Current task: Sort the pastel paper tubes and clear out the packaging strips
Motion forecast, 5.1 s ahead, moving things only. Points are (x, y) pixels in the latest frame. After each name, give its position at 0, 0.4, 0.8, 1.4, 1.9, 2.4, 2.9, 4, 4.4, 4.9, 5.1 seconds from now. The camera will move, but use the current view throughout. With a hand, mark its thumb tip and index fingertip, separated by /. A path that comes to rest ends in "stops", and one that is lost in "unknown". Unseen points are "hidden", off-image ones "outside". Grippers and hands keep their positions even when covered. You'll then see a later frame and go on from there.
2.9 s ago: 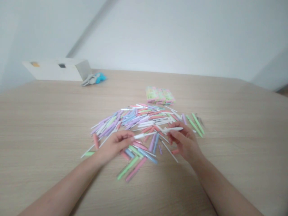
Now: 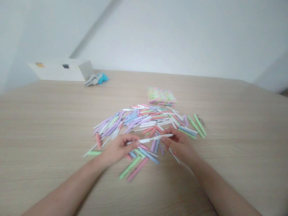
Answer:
white tapered pen barrel: (140, 142) (140, 143) (141, 143) (139, 140) (140, 137) (136, 137) (133, 134) (132, 132) (133, 134) (139, 138) (139, 137)
white pen barrel with clip: (164, 136) (162, 139) (163, 137) (173, 128) (167, 132) (160, 137) (167, 133) (160, 140) stops
thin white pen refill: (152, 139) (151, 141) (152, 140) (159, 135) (153, 137) (148, 140) (148, 137) (145, 136) (145, 138) (153, 139) (159, 133)
left hand: (141, 145)/(144, 144) (142, 146)/(144, 145) (143, 145)/(144, 145) (140, 142)/(142, 141) (139, 140)/(141, 142) (142, 142)/(143, 147) (140, 141)/(141, 144) (139, 139)/(140, 142) (139, 140)/(140, 143) (140, 141)/(143, 146) (138, 139)/(142, 145)
right hand: (161, 138)/(162, 138) (159, 140)/(160, 140) (160, 138)/(160, 138) (172, 128)/(171, 128) (167, 131)/(166, 132) (160, 138)/(158, 137) (166, 134)/(166, 134) (160, 140)/(159, 140) (163, 140)/(159, 133) (164, 137)/(164, 136) (172, 132)/(171, 131)

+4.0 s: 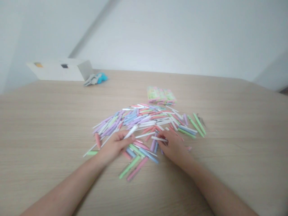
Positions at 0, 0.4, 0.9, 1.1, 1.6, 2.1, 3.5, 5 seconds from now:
white tapered pen barrel: (131, 132) (132, 134) (138, 137) (138, 137) (139, 141) (140, 142) (140, 140) (137, 131)
thin white pen refill: (144, 135) (145, 137) (153, 138) (159, 132) (156, 138) (153, 141) (153, 138) (147, 127)
left hand: (138, 138)/(140, 142) (138, 140)/(140, 143) (139, 141)/(143, 146) (137, 139)/(142, 144) (140, 144)/(145, 143) (139, 143)/(145, 140) (140, 142)/(142, 138) (134, 134)/(134, 131)
right hand: (160, 140)/(158, 140) (163, 139)/(158, 132) (164, 136)/(164, 136) (171, 131)/(170, 130) (164, 136)/(164, 137) (158, 140)/(157, 142) (159, 137)/(159, 138) (165, 132)/(164, 132)

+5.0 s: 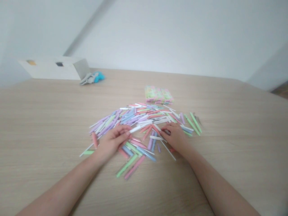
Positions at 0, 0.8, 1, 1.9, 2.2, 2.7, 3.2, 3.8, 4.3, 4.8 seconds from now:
white tapered pen barrel: (134, 130) (135, 131) (134, 131) (134, 133) (133, 133) (135, 135) (136, 138) stops
thin white pen refill: (144, 125) (145, 126) (145, 127) (146, 129) (145, 130) (148, 133) hidden hidden hidden hidden
white pen upper barrel: hidden hidden hidden (167, 126) (169, 126) (163, 130) (157, 135) stops
left hand: (131, 133)/(132, 130) (132, 134)/(133, 131) (131, 134)/(132, 131) (130, 134)/(133, 132) (130, 134)/(133, 132) (134, 137)/(135, 135) (136, 139)/(138, 137) stops
right hand: (162, 131)/(161, 131) (162, 130)/(162, 132) (163, 130)/(164, 131) (171, 127)/(169, 125) (172, 127)/(170, 124) (165, 131)/(163, 130) (158, 136)/(157, 134) (159, 136)/(158, 135) (158, 135)/(159, 143) (157, 139)/(156, 134)

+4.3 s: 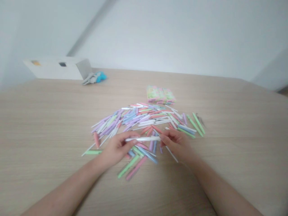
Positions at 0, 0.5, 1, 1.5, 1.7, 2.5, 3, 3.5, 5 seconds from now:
left hand: (138, 141)/(140, 139) (139, 140)/(140, 138) (138, 140)/(140, 138) (138, 141)/(140, 138) (138, 141)/(140, 138) (139, 141)/(140, 138) (137, 141)/(139, 137) (138, 141)/(141, 137) (133, 133)/(133, 142)
right hand: (160, 136)/(161, 144) (159, 140)/(158, 135) (159, 135)/(162, 147) (159, 137)/(160, 142) (159, 135)/(162, 147) (160, 136)/(160, 143) (159, 138)/(159, 140) stops

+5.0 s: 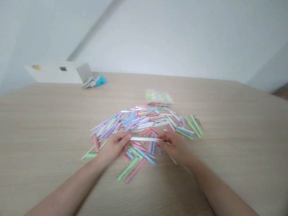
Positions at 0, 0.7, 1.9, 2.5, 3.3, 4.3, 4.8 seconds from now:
white tapered pen barrel: (137, 139) (146, 126) (193, 120) (190, 122) stops
white pen upper barrel: (155, 140) (159, 130) hidden (195, 129) stops
white tapered pen barrel: hidden hidden (171, 134) (168, 135) (151, 142) (146, 142) (149, 139)
left hand: (133, 135)/(132, 144) (133, 135)/(131, 128) (132, 136)/(132, 133) (131, 137)/(131, 134) (142, 150)/(145, 134) (137, 141)/(139, 137) (135, 138)/(137, 136)
right hand: (158, 141)/(156, 141) (165, 133)/(161, 131) (193, 127)/(191, 128) (170, 135)/(173, 137) (154, 144)/(155, 149) (154, 146)/(153, 144) (158, 138)/(157, 138)

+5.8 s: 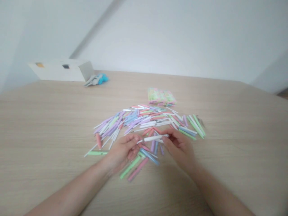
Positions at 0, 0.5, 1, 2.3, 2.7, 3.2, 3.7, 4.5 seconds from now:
white tapered pen barrel: (153, 138) (149, 158) (144, 161) (146, 150) (157, 135) (150, 139) (148, 141) (140, 139)
thin white pen refill: (139, 142) (141, 146) (144, 148) (143, 141) (140, 136) (140, 138) hidden hidden
left hand: (143, 138)/(141, 141) (146, 139)/(144, 144) (147, 143)/(146, 148) (143, 142)/(144, 140) (138, 137)/(139, 135) (144, 141)/(143, 139) (144, 143)/(139, 141) (138, 136)/(139, 137)
right hand: (164, 137)/(162, 135) (151, 143)/(153, 147) (147, 148)/(147, 153) (152, 140)/(152, 145) (163, 131)/(163, 134) (155, 137)/(154, 138) (154, 139)/(152, 139) (162, 132)/(155, 137)

